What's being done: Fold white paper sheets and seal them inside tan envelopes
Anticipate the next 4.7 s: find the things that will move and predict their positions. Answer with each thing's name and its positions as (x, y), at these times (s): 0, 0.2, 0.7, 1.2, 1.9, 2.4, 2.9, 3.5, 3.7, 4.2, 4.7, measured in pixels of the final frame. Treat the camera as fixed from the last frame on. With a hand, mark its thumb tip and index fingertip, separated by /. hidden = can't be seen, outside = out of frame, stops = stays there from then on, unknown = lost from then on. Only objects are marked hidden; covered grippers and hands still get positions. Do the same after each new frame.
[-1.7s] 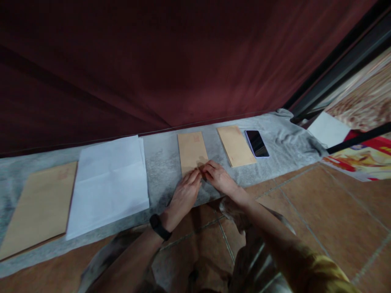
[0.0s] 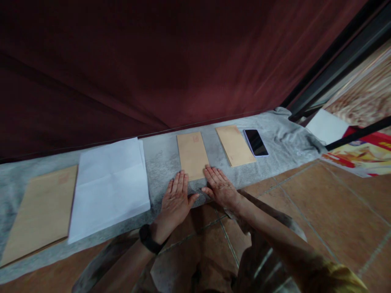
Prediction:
tan envelope: (193, 155) (193, 156) (194, 155) (193, 155) (193, 152) (192, 144) (192, 151) (196, 154) stops
left hand: (196, 194)/(188, 176) (197, 195)/(187, 176) (190, 188)/(186, 174) (189, 178)/(180, 166) (197, 169)/(194, 167) (205, 170)/(203, 171) (198, 176)/(193, 179) (189, 176)/(186, 173) (190, 178)/(189, 176) (189, 180)/(190, 182) (196, 179)/(199, 182)
right hand: (202, 190)/(204, 171) (204, 189)/(206, 169) (193, 201)/(191, 180) (194, 199)/(191, 180) (207, 175)/(201, 165) (209, 161)/(206, 163) (211, 166)/(213, 167) (213, 170)/(213, 165) (205, 173)/(203, 166) (197, 185)/(193, 171) (207, 178)/(197, 168)

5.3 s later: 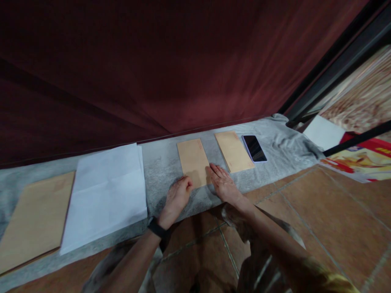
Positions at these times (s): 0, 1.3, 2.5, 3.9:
left hand: (190, 187)/(192, 189) (189, 188)/(190, 188) (189, 187)/(183, 184) (230, 179)/(226, 168)
right hand: (215, 181)/(208, 168) (210, 193)/(212, 177) (210, 176)/(212, 171) unknown

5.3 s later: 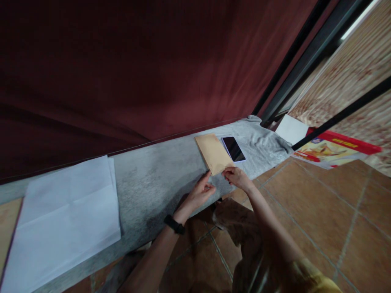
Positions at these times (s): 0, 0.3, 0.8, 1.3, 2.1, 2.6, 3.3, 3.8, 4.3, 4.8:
creased white paper sheet: (67, 216) (67, 216) (67, 216) (67, 216) (67, 216) (62, 221) (91, 207) (147, 187) (123, 141) (162, 177)
left hand: (216, 189)/(212, 173) (215, 188)/(211, 172) (215, 189)/(215, 172) (178, 186)/(180, 174) (93, 203)/(90, 199) (68, 207)/(78, 205) (59, 190)/(65, 173) (111, 175)/(123, 181) (105, 172)/(106, 168) (126, 185)/(139, 178)
right hand: (226, 176)/(222, 178) (227, 177)/(223, 180) (238, 168)/(234, 170) (203, 180)/(198, 181) (128, 199)/(120, 194) (108, 196)/(104, 196) (117, 184)/(122, 183) (166, 164)/(163, 167) (171, 150)/(172, 145) (182, 169)/(180, 164)

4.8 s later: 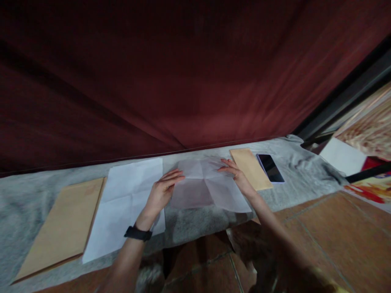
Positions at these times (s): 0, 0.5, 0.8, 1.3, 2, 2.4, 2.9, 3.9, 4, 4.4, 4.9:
creased white paper sheet: (205, 181) (200, 190) (199, 184) (202, 178) (203, 181) stops
left hand: (176, 183)/(186, 179) (173, 191)/(184, 179) (171, 190)/(180, 175) (172, 191)/(183, 174) (174, 194)/(184, 183) (172, 194)/(184, 183) (217, 227)/(218, 203) (208, 220)/(212, 208) (206, 221)/(212, 208) (202, 221)/(206, 203) (203, 220)/(205, 202)
right hand: (221, 178)/(218, 173) (227, 187)/(217, 176) (224, 184)/(215, 176) (228, 181)/(219, 175) (234, 196)/(222, 182) (234, 212)/(217, 198) (234, 212)/(218, 197) (203, 200)/(197, 190) (204, 201)/(198, 189) (205, 200)/(202, 186) (214, 197)/(211, 182)

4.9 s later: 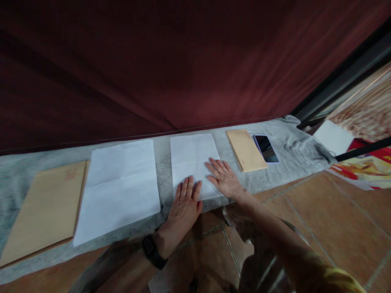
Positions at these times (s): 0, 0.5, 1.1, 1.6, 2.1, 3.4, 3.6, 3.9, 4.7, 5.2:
creased white paper sheet: (196, 165) (196, 165) (196, 165) (196, 165) (196, 165) (198, 168) (199, 168) (197, 171) (198, 176) (197, 166)
left hand: (198, 200)/(200, 183) (198, 201)/(203, 185) (198, 201)/(205, 184) (198, 201)/(203, 187) (193, 201)/(201, 188) (185, 195)/(187, 193) (183, 193)/(185, 191) (186, 198)/(191, 194) (190, 199)/(201, 191) (183, 174)/(182, 182)
right hand: (209, 178)/(206, 164) (204, 179)/(199, 166) (198, 176)/(194, 164) (205, 172)/(203, 159) (215, 172)/(213, 160) (224, 184)/(218, 184) (223, 181)/(222, 184) (223, 186)/(218, 185) (217, 191)/(210, 187) (215, 166)/(216, 169)

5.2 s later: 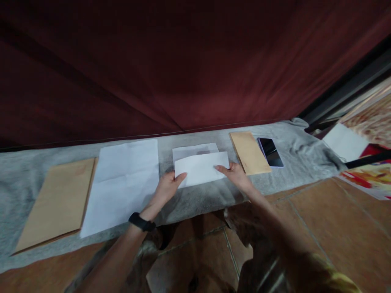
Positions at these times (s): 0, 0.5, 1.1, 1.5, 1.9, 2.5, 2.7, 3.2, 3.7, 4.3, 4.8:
left hand: (185, 174)/(183, 182) (180, 166)/(176, 175) (177, 169)/(178, 174) (175, 168)/(176, 171) (175, 167)/(174, 169) (177, 167)/(173, 166) (176, 168)/(171, 163) (205, 177)/(206, 164) (203, 179)/(205, 167) (197, 177)/(195, 163) (189, 167)/(187, 153)
right hand: (217, 168)/(218, 171) (221, 161)/(222, 165) (221, 159)/(223, 161) (220, 158)/(222, 160) (219, 157)/(221, 158) (219, 157)/(221, 158) (219, 157)/(221, 158) (219, 157)/(221, 157) (202, 160)/(203, 151) (201, 163)/(204, 152) (204, 163)/(208, 151)

